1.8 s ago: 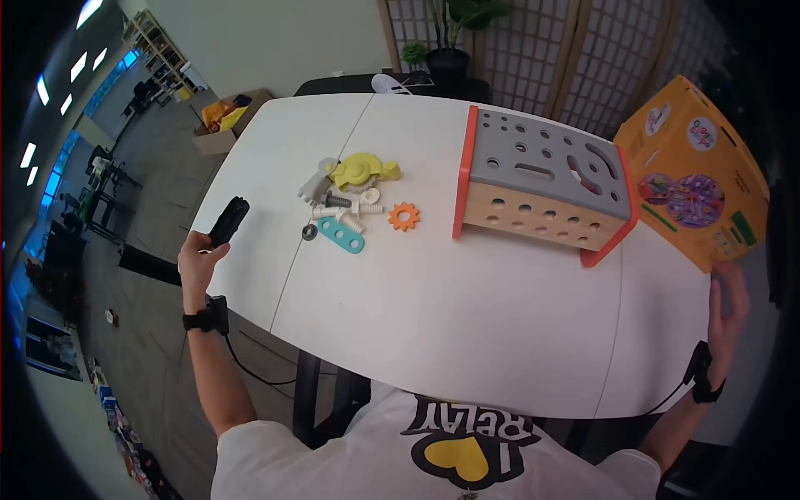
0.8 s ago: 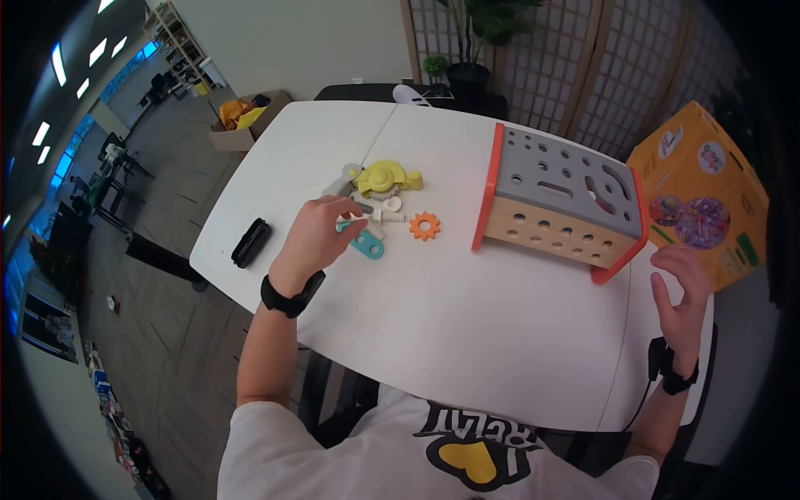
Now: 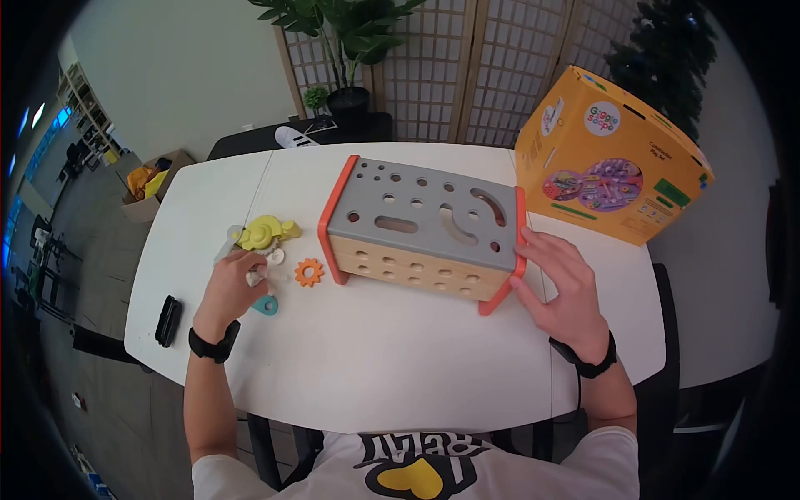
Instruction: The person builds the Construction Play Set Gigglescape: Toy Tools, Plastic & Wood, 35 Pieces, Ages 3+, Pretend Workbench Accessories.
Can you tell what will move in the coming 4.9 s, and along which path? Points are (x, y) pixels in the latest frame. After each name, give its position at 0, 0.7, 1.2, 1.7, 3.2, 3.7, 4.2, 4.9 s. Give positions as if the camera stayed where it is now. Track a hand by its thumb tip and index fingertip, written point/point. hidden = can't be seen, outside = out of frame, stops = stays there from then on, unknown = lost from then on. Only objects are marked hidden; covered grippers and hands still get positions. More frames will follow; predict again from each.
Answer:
wooden toy toolbox workbench: (422, 232) (406, 238) (408, 239) (407, 239) (404, 250) stops
white toy bolt: (260, 275) (461, 250) (467, 263) (476, 246) (473, 259) (484, 257) (473, 267) (479, 255)
left hand: (262, 284)/(263, 267) (469, 270)/(477, 239) (478, 266)/(498, 249) (475, 262)/(480, 249) (487, 266)/(489, 257) (490, 272)/(494, 253) (494, 283)/(500, 273) (488, 270)/(483, 258)
right hand: (518, 282)/(522, 251) (489, 307)/(504, 269) (495, 304)/(506, 265) (499, 300)/(506, 261) (497, 305)/(505, 269) stops

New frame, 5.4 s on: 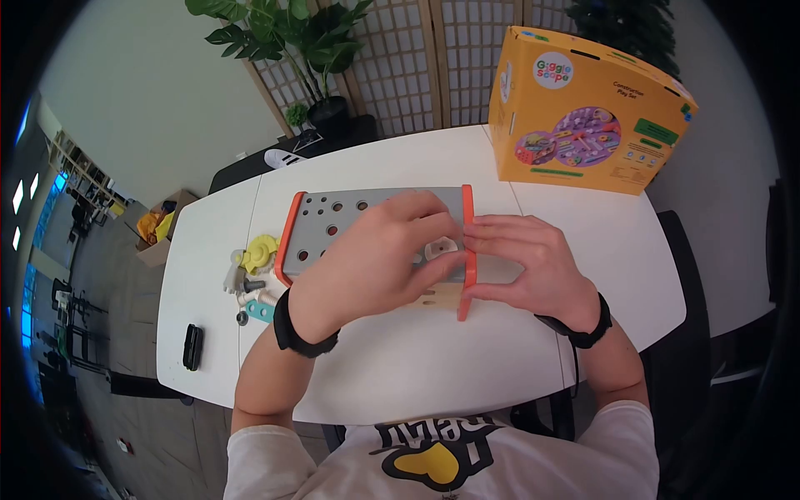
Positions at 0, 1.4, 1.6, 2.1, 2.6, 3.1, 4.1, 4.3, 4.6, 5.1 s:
left hand: (446, 264)/(447, 246) (439, 264)/(442, 249) (442, 273)/(447, 260) (439, 264)/(449, 257) (434, 265)/(436, 255) (429, 266)/(446, 254) (292, 264)/(299, 252) (238, 272)/(239, 261) (238, 296)/(243, 283) (242, 286)/(242, 272)
right hand: (469, 290)/(474, 246) (470, 293)/(473, 243) (472, 293)/(472, 243) (470, 290)/(474, 246) (469, 290)/(474, 247) (469, 291)/(474, 244) (478, 295)/(471, 253) (469, 302)/(467, 256) (466, 302)/(463, 256) (463, 301)/(458, 257)

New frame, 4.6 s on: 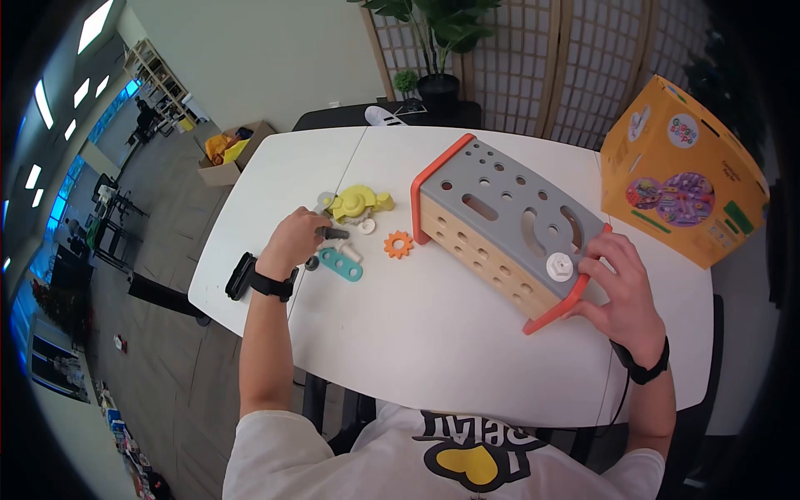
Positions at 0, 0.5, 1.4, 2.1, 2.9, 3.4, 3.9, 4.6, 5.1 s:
wooden toy toolbox workbench: (506, 227) (503, 227) (502, 227) (531, 222) (516, 220) (522, 247) (519, 262) (528, 262) (523, 280)
white toy bolt: (559, 266) (558, 267) (556, 265) (604, 237) (591, 220) (580, 207) (562, 231) (529, 232) (509, 233)
dark gray toy bolt: (334, 234) (338, 221) (498, 278) (556, 266) (563, 187) (550, 195) (536, 232) (510, 233) (492, 254)
left hand: (318, 239)/(328, 227) (331, 230)/(335, 216) (500, 294)/(497, 277) (432, 265)/(429, 218) (437, 322)/(417, 184) (463, 260)/(446, 214) (454, 222)/(442, 229) (370, 256)/(348, 258) (312, 268)/(305, 259)
right hand: (568, 315)/(584, 272) (567, 314)/(582, 271) (559, 326)/(581, 273) (596, 291)/(620, 245) (598, 300)/(592, 268) (644, 239)/(615, 211) (600, 238)/(588, 203) (573, 187)/(568, 177) (559, 196)/(549, 185)

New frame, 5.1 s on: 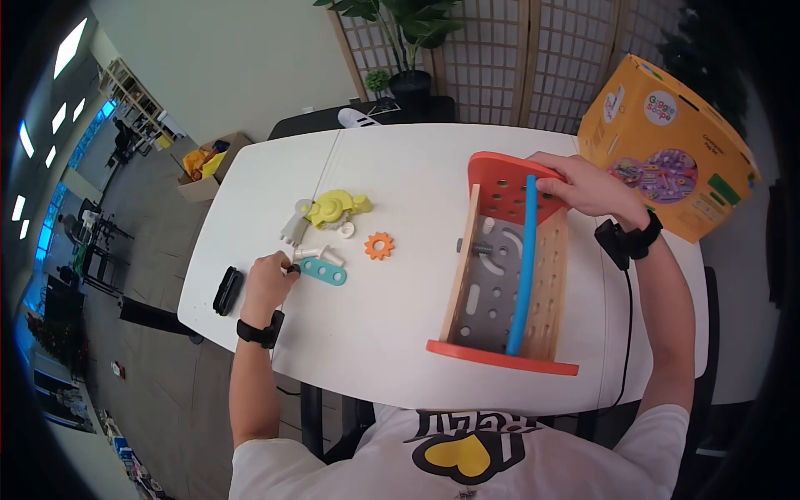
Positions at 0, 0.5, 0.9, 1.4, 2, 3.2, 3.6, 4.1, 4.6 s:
wooden toy toolbox workbench: (508, 270) (513, 280) (512, 287) stops
dark gray toy nut: (292, 269) (356, 267) (485, 254) (525, 223) (516, 267) (489, 262) stops
left hand: (295, 277)/(288, 268) (354, 278)/(355, 257) (490, 273)/(465, 251) (504, 253)/(480, 239) (466, 254)/(453, 252) (470, 259)/(456, 261) stops
right hand: (536, 184)/(525, 173) (549, 222)/(541, 188) (511, 261)/(500, 228) (539, 223)/(526, 203) (509, 266)/(517, 258) (495, 260)/(496, 256) (495, 256)/(497, 266) (492, 252)/(496, 255) (493, 241)/(498, 253)

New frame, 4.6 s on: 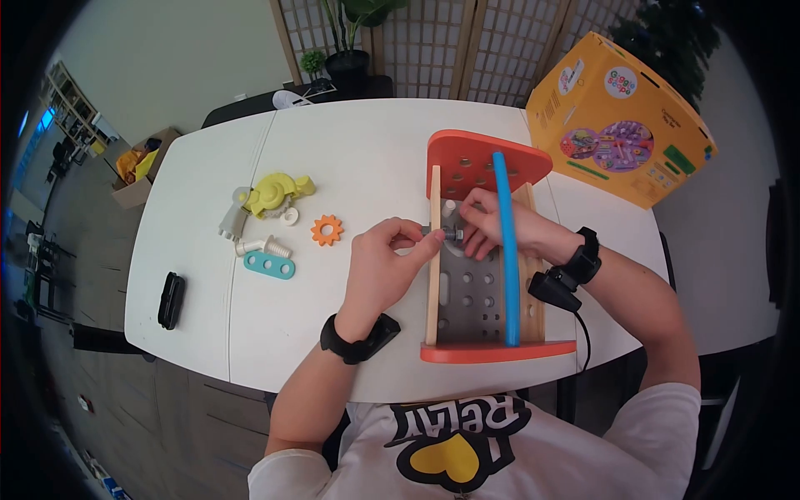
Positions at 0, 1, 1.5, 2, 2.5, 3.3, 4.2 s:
dark gray toy bolt: (440, 232) (441, 244) (444, 248) (441, 247) (439, 248) (440, 254) (443, 255)
dark gray toy nut: (456, 234) (453, 246) (452, 251) (448, 251) (446, 251) (449, 255) (451, 256)
left hand: (434, 236)/(422, 237) (434, 248)/(419, 246) (439, 255)/(421, 250) (438, 254)/(421, 249) (434, 253)/(423, 250) (437, 261)/(420, 256) (438, 263)/(421, 256)
right hand: (455, 215)/(460, 227) (449, 241)/(459, 260) (447, 242)/(457, 260) (444, 247)/(462, 264) (446, 244)/(451, 247) (447, 236)/(455, 245) (446, 239)/(456, 259)

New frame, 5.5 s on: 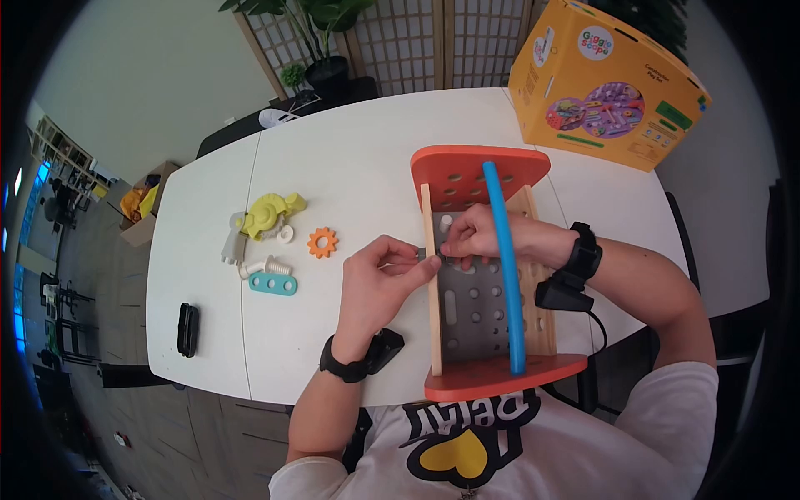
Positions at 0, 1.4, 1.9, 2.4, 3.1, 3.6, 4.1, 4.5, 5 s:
left hand: (430, 262)/(413, 260) (434, 260)/(412, 260) (434, 260)/(412, 259) (431, 262)/(412, 260) (432, 261)/(412, 259) (435, 261)/(412, 259) (432, 261)/(412, 259) (434, 261)/(409, 250) (415, 394)/(416, 368)
right hand: (437, 241)/(449, 257) (435, 247)/(447, 257) (438, 245)/(447, 254) (441, 249)/(443, 255) (441, 241)/(448, 259) (438, 250)/(444, 259) (436, 248)/(444, 262) (462, 246)/(460, 239) (541, 142)/(545, 154)

